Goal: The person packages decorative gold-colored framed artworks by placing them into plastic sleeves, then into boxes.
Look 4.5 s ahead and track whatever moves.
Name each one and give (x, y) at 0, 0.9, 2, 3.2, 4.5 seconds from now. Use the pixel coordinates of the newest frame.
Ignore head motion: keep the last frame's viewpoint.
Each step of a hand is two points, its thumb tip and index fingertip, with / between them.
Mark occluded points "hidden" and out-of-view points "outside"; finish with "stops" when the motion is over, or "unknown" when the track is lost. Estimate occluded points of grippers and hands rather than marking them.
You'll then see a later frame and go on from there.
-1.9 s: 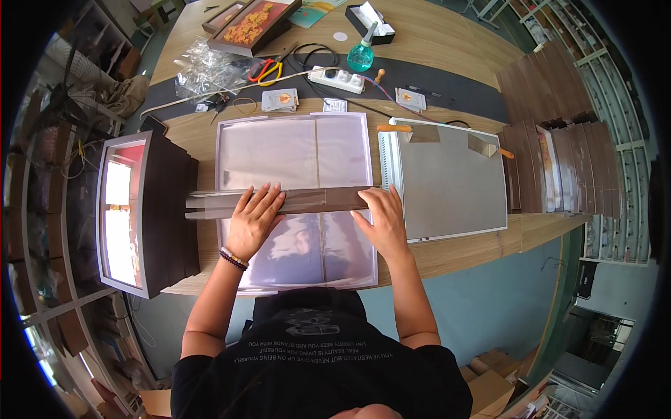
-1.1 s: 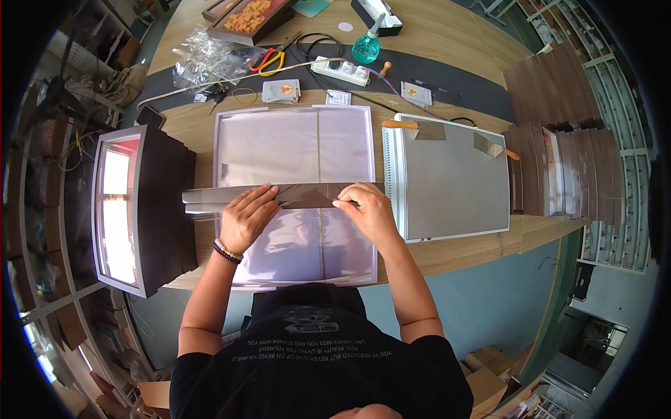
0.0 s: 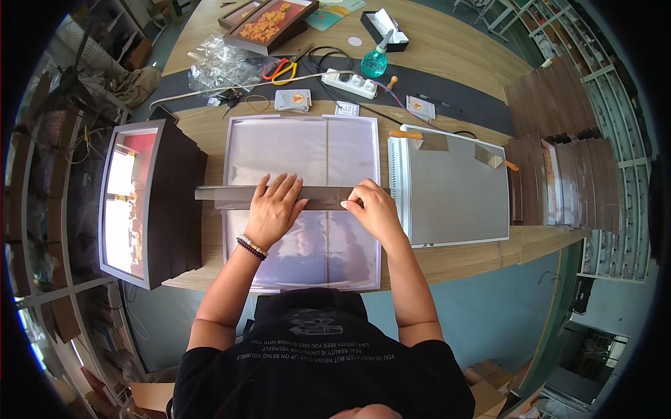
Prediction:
left hand: (301, 202)/(297, 179) (289, 224)/(291, 206) (274, 212)/(272, 207) (304, 201)/(305, 186) (306, 201)/(307, 190)
right hand: (344, 204)/(354, 205) (353, 219)/(359, 218) (353, 209)/(359, 210) (352, 207)/(360, 207) (346, 203)/(357, 205)

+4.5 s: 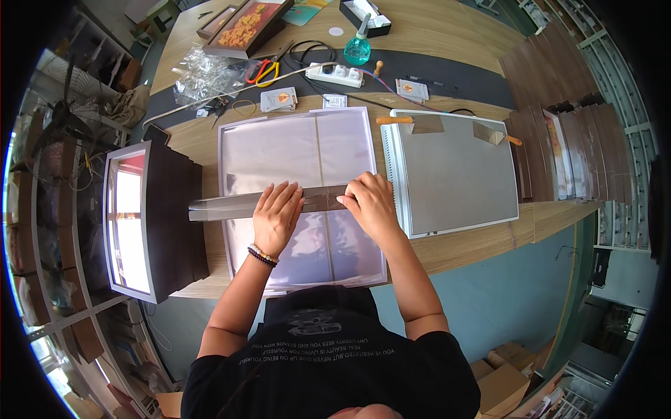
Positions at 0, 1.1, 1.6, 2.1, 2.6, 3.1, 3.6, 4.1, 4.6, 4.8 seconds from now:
brown picture frame in clear plastic sleeve: (305, 200) (307, 200) (308, 200) (309, 200) (309, 198) (298, 197) (296, 194) (286, 197) (295, 197) (292, 198)
right hand: (340, 198)/(350, 199) (340, 198)/(351, 201) (342, 199)/(353, 201) (363, 210)/(369, 204) (405, 188)/(413, 181) (388, 185)/(391, 193) (399, 182)/(401, 187) (344, 198)/(344, 187) (347, 195)/(346, 187) (349, 188)/(349, 183)

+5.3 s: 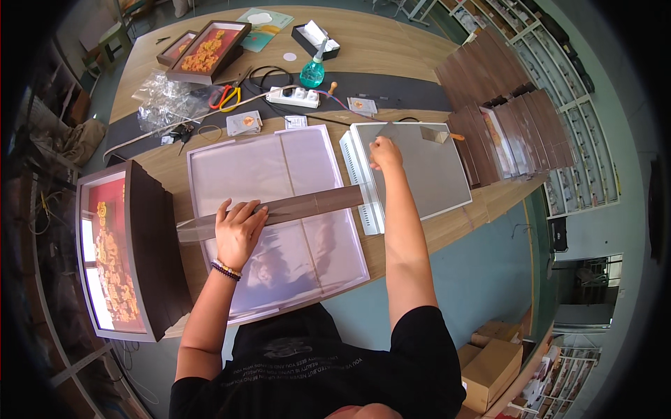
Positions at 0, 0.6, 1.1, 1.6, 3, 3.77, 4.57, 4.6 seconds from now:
metal spatula with wooden handle: (384, 134) (403, 192) (321, 203) (331, 198) (295, 219) (240, 226) (307, 171) (338, 173)
left hand: (262, 217)/(262, 211) (263, 215)/(263, 210) (264, 215)/(263, 209) (265, 216)/(263, 212) (228, 238)/(219, 211) (212, 249)/(180, 196) (225, 253)/(186, 196) (228, 252)/(193, 195)
right hand: (369, 143)/(370, 146) (402, 209)/(409, 197) (336, 231)/(334, 210) (342, 226)/(341, 206) (315, 249)/(308, 226) (263, 262)/(250, 233) (328, 204)/(332, 181) (349, 196)/(354, 175)

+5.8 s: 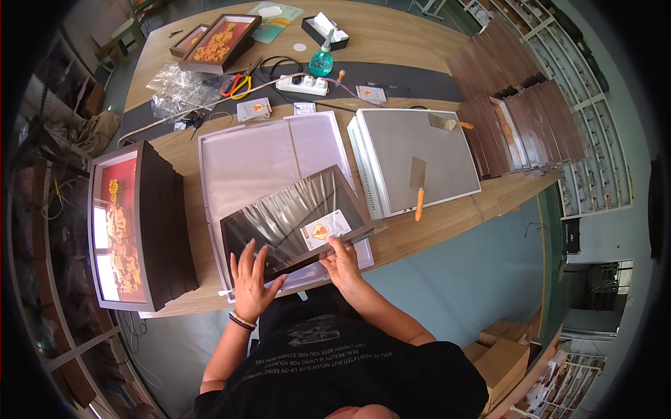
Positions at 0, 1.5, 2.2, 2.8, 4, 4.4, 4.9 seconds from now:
metal spatula with wooden handle: (418, 184) (418, 184) (418, 184) (418, 184) (377, 234) (366, 230) (327, 232)
left hand: (282, 278)/(263, 248) (241, 225)/(249, 224) (231, 221)/(244, 216) (231, 243)/(240, 232) (255, 238)/(252, 228) (256, 236)/(251, 227) (260, 236)/(246, 219)
right hand: (327, 241)/(329, 236) (353, 211)/(342, 196) (348, 226)/(346, 214) (406, 191)/(419, 177) (395, 283)/(400, 256) (386, 277)/(392, 248) (355, 280)/(351, 251)

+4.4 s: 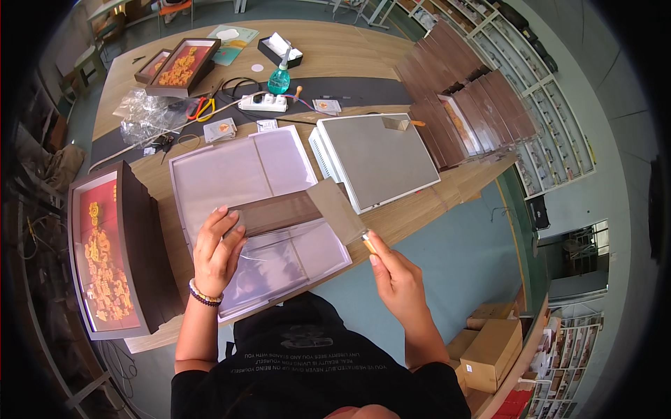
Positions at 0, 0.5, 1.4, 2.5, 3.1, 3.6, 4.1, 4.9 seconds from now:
brown picture frame in clear plastic sleeve: (283, 213) (283, 211) (281, 213) (278, 189) (245, 208) (261, 217) stops
metal spatula with wooden handle: (345, 220) (307, 226) (394, 167) (381, 180) stops
left hand: (242, 240)/(239, 230) (246, 240)/(233, 222) (247, 250)/(217, 195) (133, 330)/(109, 259) (199, 230)/(194, 220) (218, 235)/(195, 204) (227, 252)/(191, 213) (216, 237)/(221, 223)
right hand: (371, 258)/(373, 229) (344, 265)/(336, 237) (408, 205)/(410, 184) (337, 233)/(303, 205) (283, 220)/(282, 192) (331, 211)/(319, 184) (347, 191)/(345, 175) (311, 204)/(303, 193)

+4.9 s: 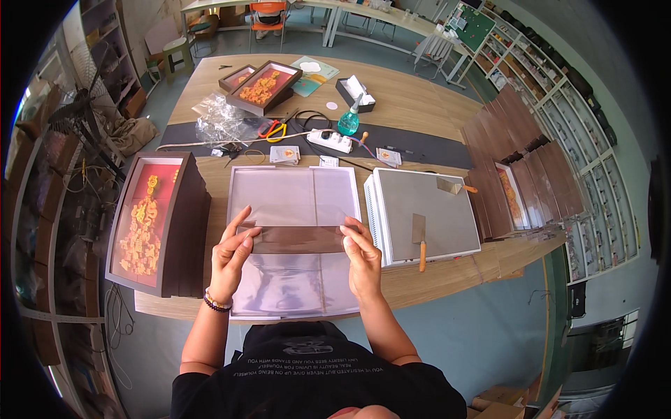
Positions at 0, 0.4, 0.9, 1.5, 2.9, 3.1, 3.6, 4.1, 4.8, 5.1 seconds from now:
brown picture frame in clear plastic sleeve: (298, 241) (297, 244) (303, 250) (299, 249) (297, 249) (294, 248) (295, 240) (299, 241) (308, 238) (312, 235)
metal spatula with wooden handle: (420, 239) (420, 239) (420, 239) (420, 239) (420, 239) (420, 239) (420, 239) (406, 214) (369, 256) (338, 245)
left hand: (251, 243)/(259, 233) (245, 251)/(226, 208) (251, 267)/(245, 246) (248, 259)/(257, 253) (238, 275)/(249, 254) (246, 273)/(250, 254) (234, 266)/(247, 246) (244, 259)/(254, 246) (268, 253)/(277, 245) (271, 250)/(279, 242)
right hand: (343, 242)/(339, 230) (350, 244)/(372, 214) (345, 268)/(361, 241) (348, 258)/(341, 248) (339, 268)/(335, 259) (340, 264)/(335, 258) (417, 246)/(433, 232) (412, 244)/(418, 226) (381, 293)/(386, 271) (354, 281)/(360, 258)

